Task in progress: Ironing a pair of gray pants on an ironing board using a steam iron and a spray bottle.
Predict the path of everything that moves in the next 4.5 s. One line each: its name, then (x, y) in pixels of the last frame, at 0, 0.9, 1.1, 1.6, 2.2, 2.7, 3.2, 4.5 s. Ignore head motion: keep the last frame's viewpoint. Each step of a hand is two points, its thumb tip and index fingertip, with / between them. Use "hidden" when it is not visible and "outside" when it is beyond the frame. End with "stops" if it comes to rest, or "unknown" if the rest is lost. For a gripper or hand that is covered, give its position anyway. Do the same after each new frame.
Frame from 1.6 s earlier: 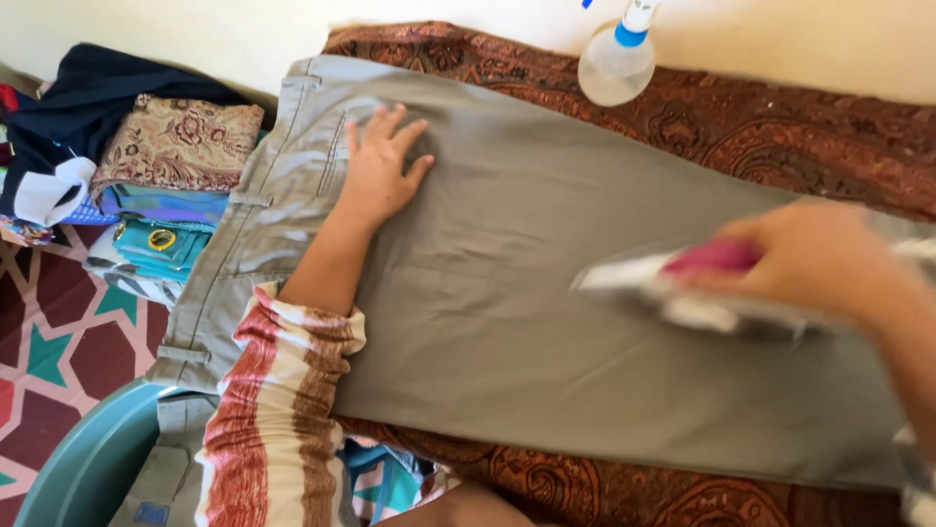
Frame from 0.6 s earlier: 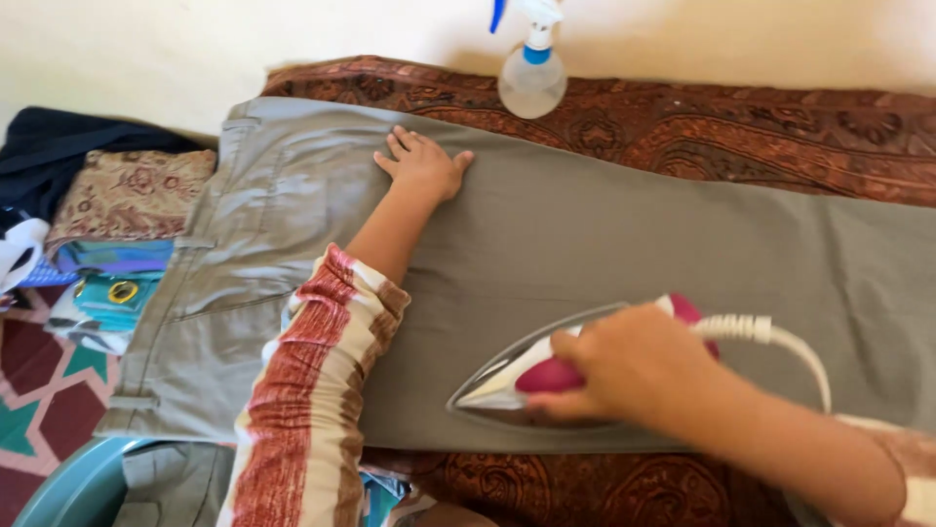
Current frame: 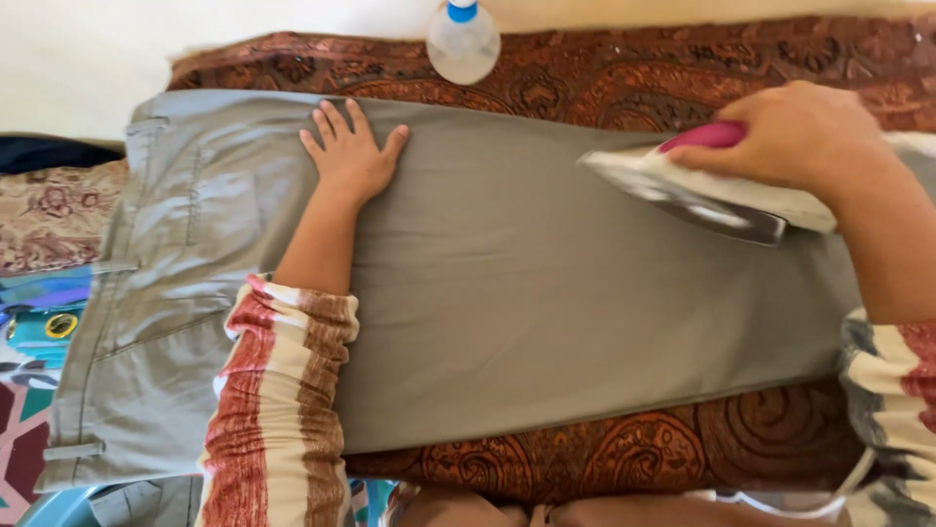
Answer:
white and pink steam iron: (717, 179) (794, 237) (724, 313) (800, 279) (801, 267) (751, 295) (797, 238) (827, 267)
left hand: (402, 127)/(345, 102) (400, 124)/(346, 99) (398, 122)/(344, 97) (398, 124)/(346, 100) (394, 127)/(342, 100) (392, 128)/(339, 102) (394, 127)/(342, 102) (486, 163)/(472, 115)
right hand: (668, 164)/(726, 146) (764, 191)/(809, 195) (687, 336)/(741, 330) (786, 242)/(853, 254) (804, 207)/(887, 253) (724, 265)/(800, 273) (773, 209)/(808, 193) (841, 208)/(858, 222)

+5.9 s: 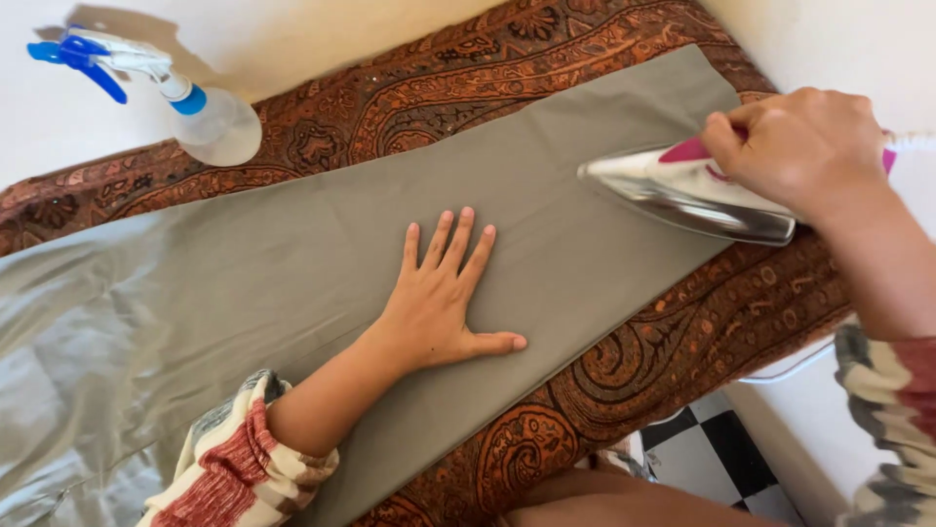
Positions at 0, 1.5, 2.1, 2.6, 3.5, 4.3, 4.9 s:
white and pink steam iron: (717, 187) (657, 155) (652, 133) (610, 157) (729, 166) (753, 236) (739, 131)
right hand: (718, 111)/(738, 133) (636, 100)/(658, 113) (639, 65)/(664, 89) (581, 90)/(615, 107) (696, 96)/(778, 161) (724, 213)/(771, 211) (715, 55)/(785, 118)

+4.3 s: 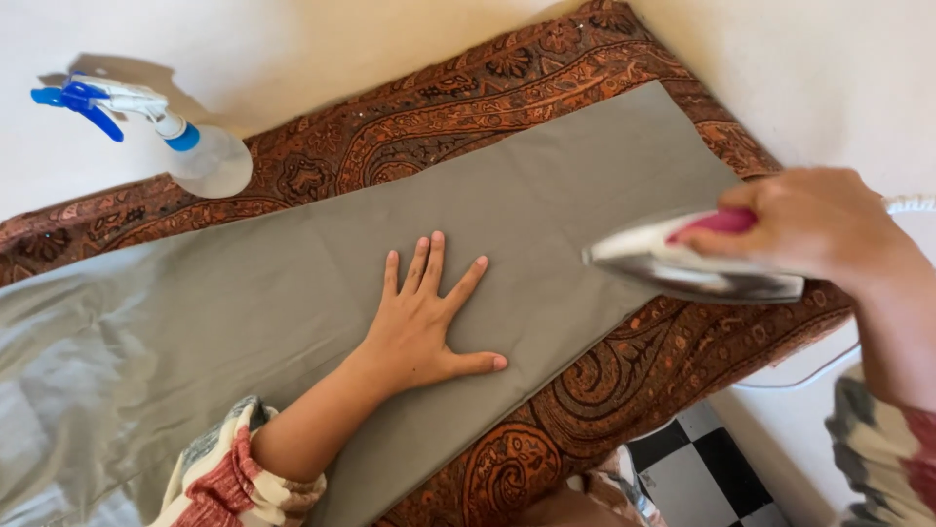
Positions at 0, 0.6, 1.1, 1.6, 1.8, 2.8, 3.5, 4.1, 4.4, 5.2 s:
white and pink steam iron: (720, 255) (703, 154) (693, 197) (666, 128) (666, 160) (591, 165) (537, 245) (656, 177) (603, 244) (538, 269)
left hand: (500, 364)/(480, 258) (502, 362)/(477, 257) (499, 363)/(476, 256) (501, 361)/(471, 254) (498, 356)/(465, 251) (404, 275)/(350, 207) (398, 268)/(337, 204) (397, 267)/(333, 204) (392, 264)/(332, 203) (372, 264)/(342, 214)
right hand: (689, 234)/(736, 231) (676, 84)/(745, 141) (661, 143)/(700, 158) (631, 65)/(706, 104) (628, 103)/(696, 144) (551, 114)/(607, 143) (488, 205)/(549, 204) (615, 134)/(666, 146) (557, 220)/(613, 229) (494, 257)/(546, 232)

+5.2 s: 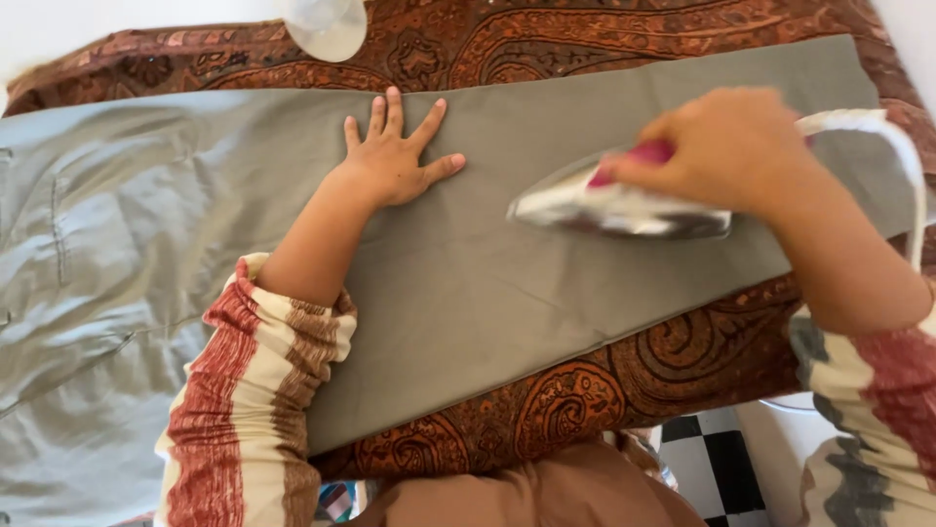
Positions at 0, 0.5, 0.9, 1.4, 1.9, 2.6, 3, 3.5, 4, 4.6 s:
white and pink steam iron: (643, 196) (643, 236) (546, 216) (460, 284) (322, 338) (460, 282) (246, 352) (556, 268) (324, 384) (761, 129)
left hand: (458, 160)/(435, 103) (403, 197)/(381, 131) (138, 214)/(77, 179) (98, 229)/(42, 201) (92, 226)/(35, 199) (89, 230)/(34, 205) (82, 230)/(29, 204) (86, 230)/(34, 207) (78, 230)/(27, 202) (95, 233)/(50, 211)
right hand: (603, 172)/(660, 160) (628, 210)/(686, 194) (502, 201)/(575, 191) (424, 307)/(486, 257) (251, 358)/(331, 323) (431, 275)/(492, 248) (175, 376)/(252, 327) (540, 259)/(564, 243) (272, 449)/(326, 388) (756, 47)/(827, 116)

